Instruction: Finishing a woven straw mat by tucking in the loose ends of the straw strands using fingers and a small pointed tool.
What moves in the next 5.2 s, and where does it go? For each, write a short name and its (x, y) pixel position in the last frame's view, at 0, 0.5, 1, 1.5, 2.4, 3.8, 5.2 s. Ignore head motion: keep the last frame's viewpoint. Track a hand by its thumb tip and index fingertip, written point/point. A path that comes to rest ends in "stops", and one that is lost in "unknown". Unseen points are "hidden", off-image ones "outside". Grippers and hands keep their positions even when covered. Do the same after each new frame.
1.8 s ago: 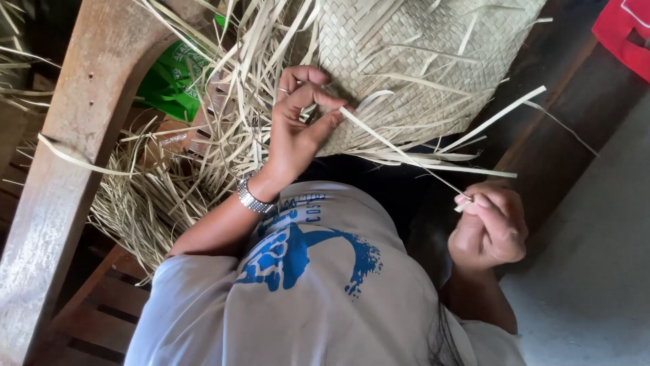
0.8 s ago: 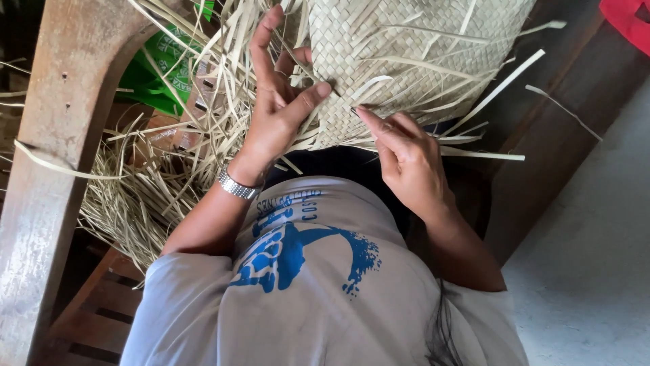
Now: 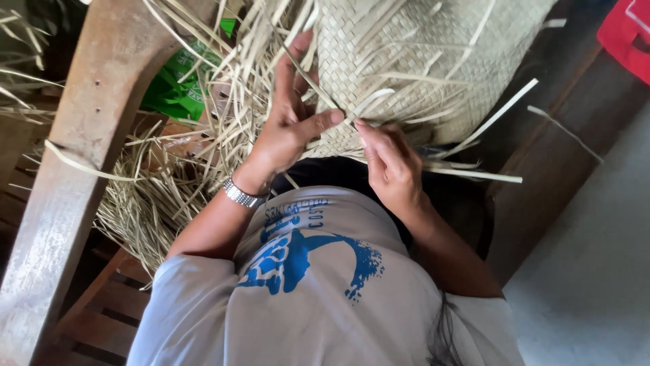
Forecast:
woven straw mat: (418, 66) (399, 58) (407, 37) (416, 66) (410, 56) (419, 72) (421, 48)
small pointed metal tool: (348, 127) (337, 129) (344, 132) (352, 135) (362, 129) (355, 125) (361, 122)
left hand: (342, 114)/(307, 36) (309, 115)/(313, 75) (375, 201)/(386, 204) (338, 143)/(341, 135) (351, 136)/(346, 126) (344, 125)/(344, 119) (348, 128)/(349, 110)
right hand: (368, 136)/(359, 123) (355, 143)/(337, 126) (364, 138)/(364, 127) (358, 139)/(348, 122) (367, 136)/(371, 125) (360, 131)/(362, 126) (369, 128)/(370, 125)

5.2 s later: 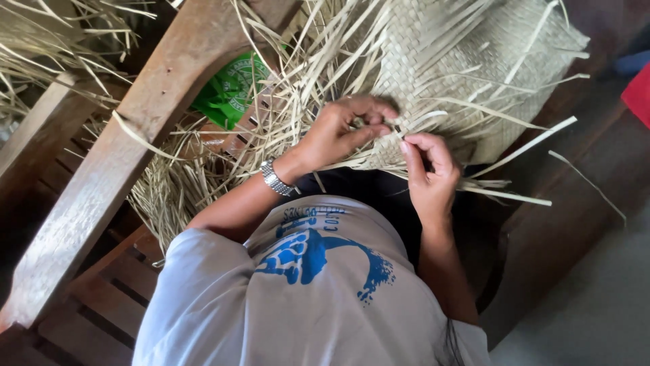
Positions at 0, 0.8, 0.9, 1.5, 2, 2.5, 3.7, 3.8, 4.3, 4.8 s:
woven straw mat: (467, 76) (466, 91) (468, 91) (468, 90) (469, 94) (463, 69) (454, 64) (454, 66) (451, 56) (454, 78)
small pointed metal tool: (400, 135) (396, 134) (397, 134) (398, 133) (398, 134) hidden hidden hidden hidden (399, 153)
left hand: (390, 135)/(394, 120) (387, 136)/(386, 130) (388, 132)/(386, 129) (391, 132)/(390, 127) (391, 133)/(391, 126) (391, 135)/(399, 124) (390, 146)/(374, 82) (390, 150)/(378, 83) (395, 126)/(400, 88) (380, 81)/(374, 78)
right hand: (407, 141)/(408, 139) (402, 142)/(405, 138) (402, 143)/(405, 139) (402, 141)/(405, 138) (404, 142)/(407, 139) (403, 145)/(405, 140) (404, 160)/(401, 153) (404, 161)/(400, 154) (400, 157)/(396, 135) (430, 200)/(412, 162)

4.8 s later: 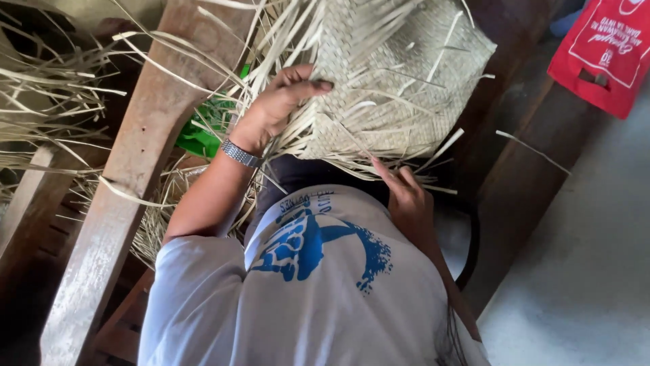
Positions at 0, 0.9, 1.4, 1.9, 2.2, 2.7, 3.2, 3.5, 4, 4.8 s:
woven straw mat: (394, 76) (398, 78) (397, 88) stops
small pointed metal tool: (364, 151) (357, 147) (352, 144) (344, 142) (347, 141) (347, 143) (347, 145) (347, 143) stops
left hand: (328, 92)/(322, 90) (348, 127)/(319, 65) (328, 121)/(317, 116) (335, 125)/(336, 113) (333, 138)/(340, 111) (340, 141)/(345, 111) (339, 146)/(322, 131) (342, 145)/(316, 132) (330, 127)/(312, 141) (335, 137)/(322, 145)
right hand: (401, 189)/(377, 158) (466, 218)/(457, 224) (377, 158)/(360, 142) (363, 156)/(349, 138) (368, 158)/(351, 139) (372, 167)/(352, 138) (366, 159)/(352, 145) (368, 158)/(353, 140) (366, 158)/(349, 140) (367, 157)/(347, 136)

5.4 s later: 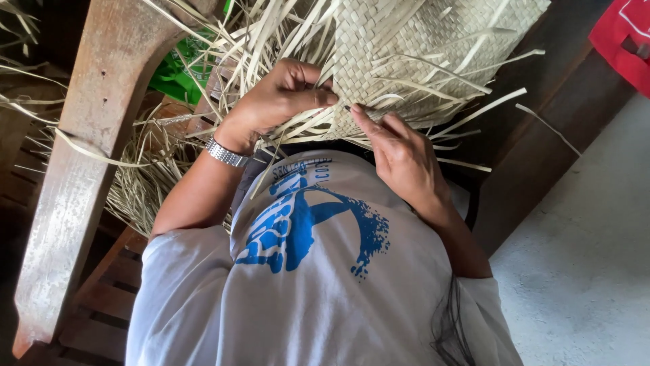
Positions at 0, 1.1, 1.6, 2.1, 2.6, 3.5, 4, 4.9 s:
woven straw mat: (425, 56) (428, 50) (424, 50) (425, 48) (427, 47) (431, 30) (433, 23) (438, 37)
left hand: (339, 101)/(311, 113) (346, 119)/(323, 120) (339, 112)/(318, 119) (340, 109)/(311, 114) (339, 114)/(311, 119) (316, 164)/(334, 162) (324, 104)/(335, 82) (203, 337)/(185, 337)
right hand: (373, 131)/(357, 107) (368, 129)/(359, 108) (366, 128)/(354, 109) (371, 127)/(357, 105) (366, 118)/(358, 105) (359, 120)/(356, 106) stops

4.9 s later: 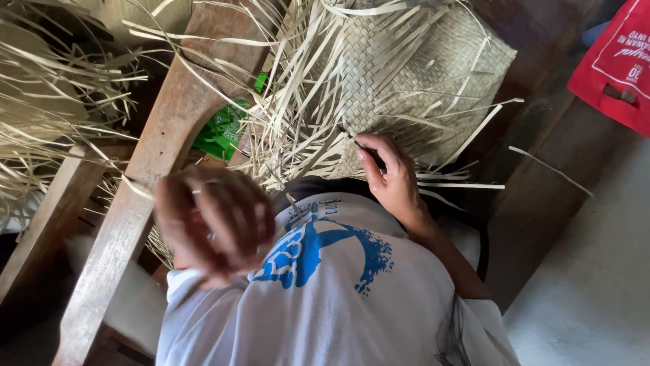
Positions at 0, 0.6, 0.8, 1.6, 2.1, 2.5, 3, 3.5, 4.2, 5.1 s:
left hand: (232, 286)/(220, 278) (341, 158)/(351, 157) (352, 158)/(354, 156) (359, 172)/(352, 178) (331, 130)/(334, 123) (334, 126)/(339, 124) (335, 120)/(340, 119) (336, 124)/(341, 122) (339, 137)/(341, 128) (362, 130)/(345, 134)
right hand: (361, 153)/(358, 140) (349, 163)/(349, 137) (359, 156)/(358, 149) (368, 162)/(364, 170) (366, 158)/(364, 164) (365, 159)/(363, 165) (364, 161)/(366, 174) (367, 163)/(365, 169) (366, 163)/(366, 171) (372, 153)/(372, 138)

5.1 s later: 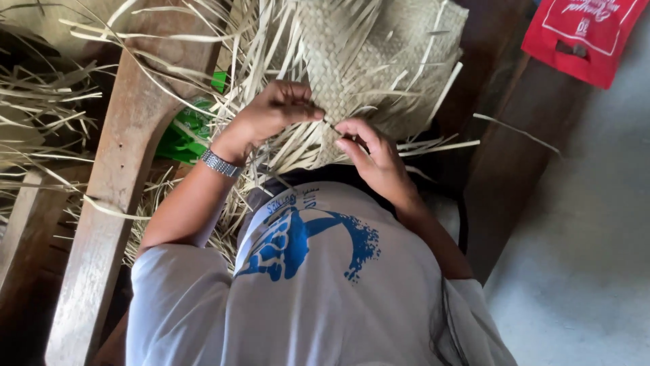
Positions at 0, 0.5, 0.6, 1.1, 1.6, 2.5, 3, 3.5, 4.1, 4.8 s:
woven straw mat: (378, 66) (378, 69) (378, 66) (378, 75) (379, 79) (375, 66) (378, 70) (380, 78) (383, 73) (371, 78)
small pointed metal tool: (337, 131) (337, 124) (343, 133) (344, 130) (333, 134) (362, 158) (364, 164) (353, 167) (355, 137) (328, 115)
left hand: (324, 118)/(307, 123) (329, 107)/(314, 110) (324, 108)/(313, 113) (317, 115)/(313, 113) (323, 121)/(299, 109) (256, 90)/(199, 47) (325, 124)/(303, 98) (325, 124)/(291, 74) (324, 96)/(311, 98) (302, 91)/(277, 98)
right hand: (337, 140)/(336, 124) (347, 144)/(333, 119) (355, 149)/(343, 125) (354, 152)/(340, 127) (352, 160)/(339, 134) (373, 172)/(362, 152) (373, 176)/(362, 160) (364, 191)/(353, 166) (371, 160)/(356, 135) (347, 141)/(332, 116)

